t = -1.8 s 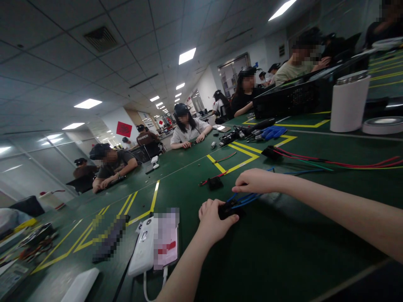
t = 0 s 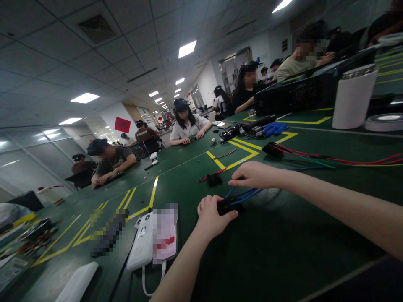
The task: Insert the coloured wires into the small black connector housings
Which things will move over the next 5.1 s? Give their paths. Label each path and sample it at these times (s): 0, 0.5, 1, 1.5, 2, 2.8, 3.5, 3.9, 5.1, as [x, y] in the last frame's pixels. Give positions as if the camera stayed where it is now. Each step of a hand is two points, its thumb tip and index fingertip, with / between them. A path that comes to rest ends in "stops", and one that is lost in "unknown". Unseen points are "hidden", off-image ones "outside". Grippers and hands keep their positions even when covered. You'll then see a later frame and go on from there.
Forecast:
blue wire: [233, 190] [239, 177] [240, 175] [243, 188] stops
blue wire: [249, 192] [249, 192] [249, 192] [237, 199] [238, 199] [237, 199] [235, 198] [251, 190] [238, 199]
right hand: [228, 183]/[242, 187] [228, 180]/[243, 185] [229, 177]/[236, 183] [233, 193]/[239, 193] [245, 200]/[246, 201] [249, 200]/[248, 205] [248, 194]/[238, 194] [254, 201]/[234, 195] [250, 196]/[244, 202]

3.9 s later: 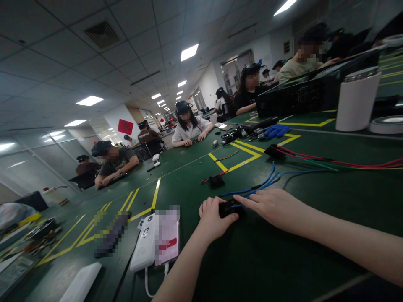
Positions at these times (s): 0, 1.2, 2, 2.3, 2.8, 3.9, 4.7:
blue wire: [253, 193] [240, 201] stops
right hand: [257, 204]/[236, 197] [252, 198]/[246, 204] stops

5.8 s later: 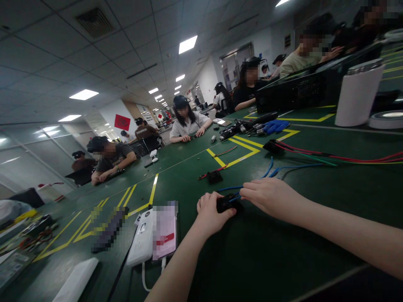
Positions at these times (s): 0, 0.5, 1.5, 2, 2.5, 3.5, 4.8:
blue wire: [238, 196] [238, 197] [240, 197] [239, 197] [239, 196] [256, 185] [256, 185]
right hand: [247, 195]/[246, 199] [247, 195]/[244, 198] [247, 195]/[246, 198] [248, 195]/[247, 199] [249, 194]/[245, 197] [251, 203]/[248, 205] [249, 199]/[249, 202]

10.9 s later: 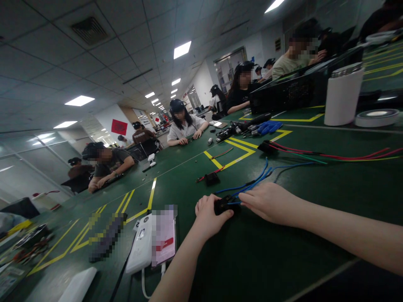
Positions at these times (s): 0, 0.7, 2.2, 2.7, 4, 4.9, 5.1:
long blue wire: [276, 178] [280, 170] [287, 176] [285, 175] [280, 172] [283, 172] [273, 165]
right hand: [245, 203]/[246, 204] [243, 181]/[239, 181] [242, 197]/[249, 205] [242, 195]/[247, 202] [241, 193]/[250, 200] [242, 193]/[252, 199] [240, 190]/[248, 196]

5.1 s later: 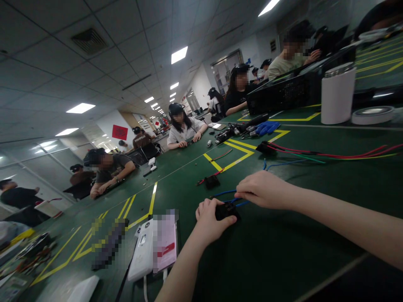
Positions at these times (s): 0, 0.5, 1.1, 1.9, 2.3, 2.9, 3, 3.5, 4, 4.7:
blue wire: [234, 200] [234, 200] [234, 200] [234, 200] [234, 200] [243, 198] [237, 200] stops
long blue wire: [268, 168] [271, 172] [273, 174] [269, 172] [280, 174] [279, 183] stops
right hand: [237, 194]/[245, 200] [239, 194]/[249, 201] [240, 197]/[252, 204] [236, 192]/[248, 199] [243, 183]/[237, 184] [236, 201]/[236, 202] [239, 204]/[245, 206] stops

